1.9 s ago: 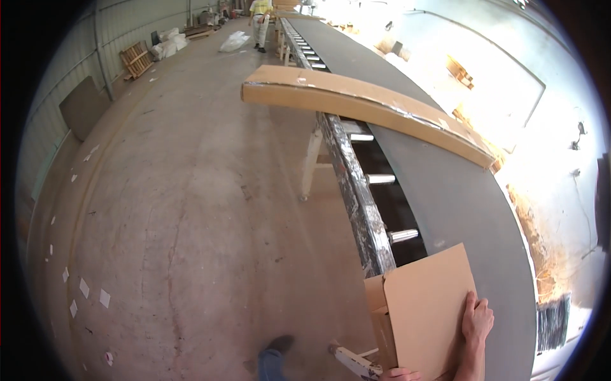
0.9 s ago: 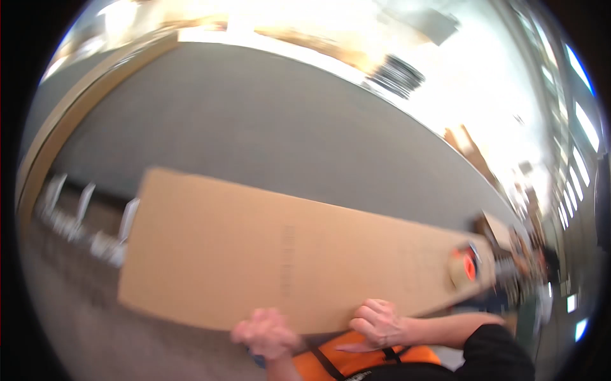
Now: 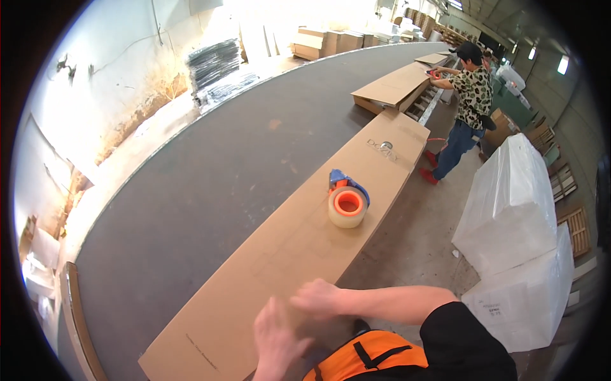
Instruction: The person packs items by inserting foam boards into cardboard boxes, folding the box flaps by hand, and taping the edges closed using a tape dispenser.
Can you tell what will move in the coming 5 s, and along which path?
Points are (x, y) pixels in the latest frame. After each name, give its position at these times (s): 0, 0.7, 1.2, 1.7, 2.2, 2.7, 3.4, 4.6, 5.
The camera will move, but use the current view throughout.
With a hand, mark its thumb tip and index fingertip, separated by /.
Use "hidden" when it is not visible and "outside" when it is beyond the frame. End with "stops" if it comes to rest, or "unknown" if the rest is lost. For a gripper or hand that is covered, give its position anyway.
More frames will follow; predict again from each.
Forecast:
long printed cardboard box: (310, 243) (322, 227) (319, 232) (308, 238) (313, 237) (315, 237) (318, 236) (320, 239) (310, 244)
orange and blue tape dispenser: (347, 200) (347, 200) (347, 200) (347, 200) (358, 201) (376, 228) (383, 250) (383, 249) (378, 288)
left hand: (303, 340)/(275, 312) (306, 324)/(296, 293) (334, 278)/(337, 252) (340, 280)/(348, 253) (344, 284)/(349, 252) (345, 286)/(351, 256) (343, 285)/(350, 257) (343, 286)/(351, 258) (336, 291)/(342, 263)
right hand: (311, 309)/(305, 304) (357, 264)/(356, 259) (361, 247)/(363, 243) (364, 228)/(367, 213) (360, 201)/(344, 181) (373, 225)/(368, 223) (387, 262)/(383, 253) (392, 259)/(389, 253) (385, 301)/(379, 287)

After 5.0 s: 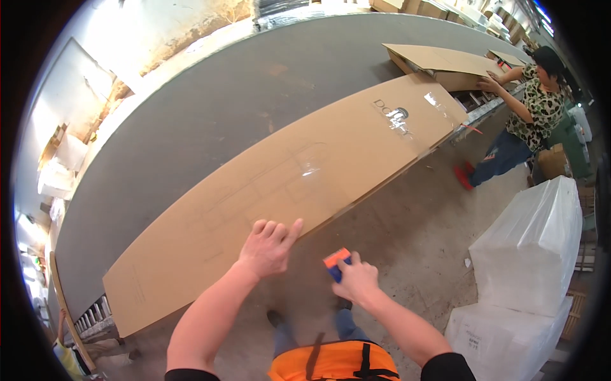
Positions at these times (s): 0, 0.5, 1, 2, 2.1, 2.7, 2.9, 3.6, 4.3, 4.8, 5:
long printed cardboard box: (272, 190) (233, 221) (204, 233) (140, 289) (140, 290) (132, 288) (135, 285) (138, 283) (134, 288) (120, 298) (118, 301)
orange and blue tape dispenser: (339, 268) (297, 311) (183, 256) (177, 251) (177, 251) (177, 251) (177, 251) (177, 251) (213, 231) (114, 332) (118, 323)
left hand: (283, 251)/(298, 223) (210, 300)/(204, 268) (211, 299)/(212, 281) (156, 322)/(152, 311) (156, 322)/(153, 311) (146, 324)/(149, 316) (145, 324)/(149, 315) (142, 329)/(133, 321) (140, 332)/(133, 324) (135, 329)/(131, 325) (134, 329)/(130, 325)
right hand: (340, 286)/(343, 267) (303, 314)/(313, 287) (188, 260)/(189, 229) (118, 262)/(130, 250) (118, 263)/(129, 250) (161, 331)/(144, 315) (170, 329)/(154, 316) (153, 318)/(148, 315) (228, 227)/(232, 200) (115, 333)/(108, 308) (115, 323)/(114, 306)

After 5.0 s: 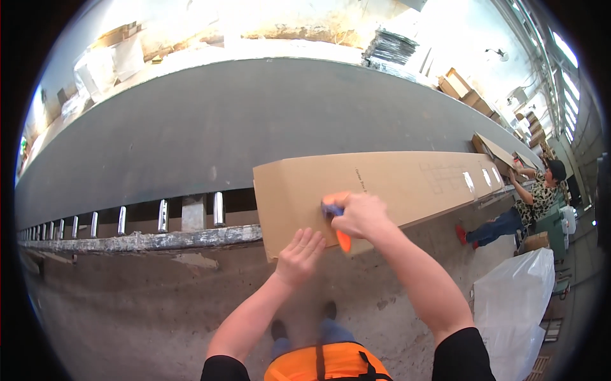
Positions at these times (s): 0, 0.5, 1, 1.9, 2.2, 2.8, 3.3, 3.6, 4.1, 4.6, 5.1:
long printed cardboard box: (387, 189) (374, 195) (385, 188) (374, 182) (365, 187) (376, 171) (387, 147) (382, 145) (370, 149) (355, 155) (355, 152)
orange and blue tape dispenser: (344, 222) (349, 273) (342, 290) (336, 210) (333, 236) (328, 284) (390, 304) (411, 290) (437, 212) (384, 159) (385, 163)
left hand: (314, 249)/(322, 239) (304, 252)/(313, 240) (298, 251)/(305, 239) (307, 244)/(298, 202) (306, 243)/(299, 200) (304, 258)/(296, 221) (314, 272)/(299, 242) (349, 233)/(334, 192) (369, 202)/(364, 172) (369, 198)/(365, 173) (370, 203)/(362, 176)
right hand: (345, 218)/(341, 197) (348, 276)/(347, 264) (318, 292)/(321, 283) (340, 209)/(341, 196) (327, 232)/(329, 224) (302, 296)/(306, 281) (387, 316)/(389, 296) (410, 302)/(413, 283) (434, 223)/(436, 201) (389, 155)/(383, 152) (382, 154)/(380, 152)

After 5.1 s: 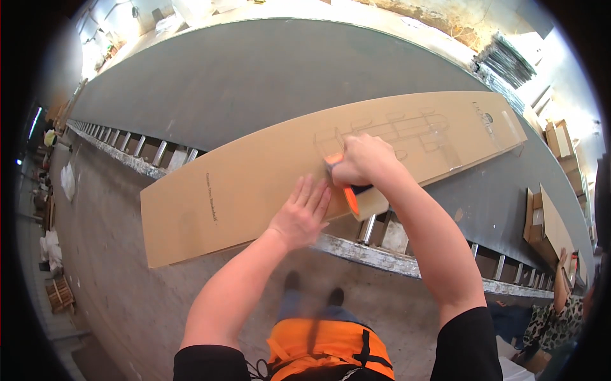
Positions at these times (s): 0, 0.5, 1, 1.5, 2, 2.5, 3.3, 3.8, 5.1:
long printed cardboard box: (334, 157) (333, 156) (323, 153) (319, 155) (317, 150) (322, 153) (322, 153) (322, 153) (227, 157)
orange and blue tape dispenser: (355, 189) (355, 228) (350, 189) (358, 228) (359, 234) (356, 256) (254, 230) (240, 216) (225, 212)
left hand: (324, 227)/(324, 191) (313, 227)/(315, 191) (309, 223)/(308, 188) (305, 222)/(304, 187) (300, 218)/(300, 182) (293, 212)/(291, 185) (147, 260)/(158, 263) (145, 246)/(144, 249) (146, 237)/(151, 239)
right hand: (344, 174)/(353, 171) (355, 248)/(362, 229) (349, 192)/(347, 182) (358, 234)/(365, 222) (333, 236)/(340, 227) (366, 277)/(360, 247) (289, 241)/(239, 234) (270, 227)/(232, 217) (244, 229)/(218, 209)

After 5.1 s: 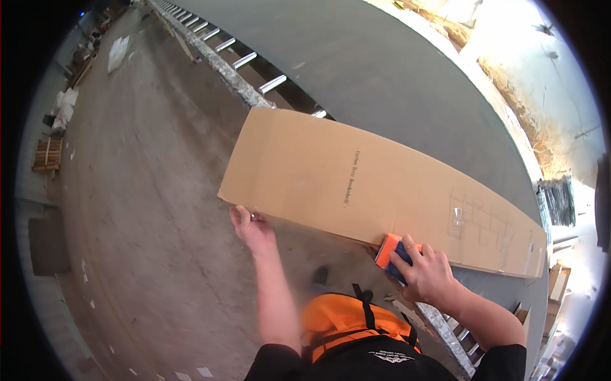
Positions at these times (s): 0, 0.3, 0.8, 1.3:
long printed cardboard box: (401, 190) (400, 188) (409, 187) (427, 190)
orange and blue tape dispenser: (399, 259) (395, 249) (388, 243) (439, 258)
left hand: (241, 203)/(234, 200) (235, 187)/(225, 192) (359, 206)/(359, 188) (391, 217)/(392, 199)
right hand: (409, 284)/(398, 255) (407, 279)/(396, 245) (397, 268)/(390, 244) (431, 274)/(433, 254)

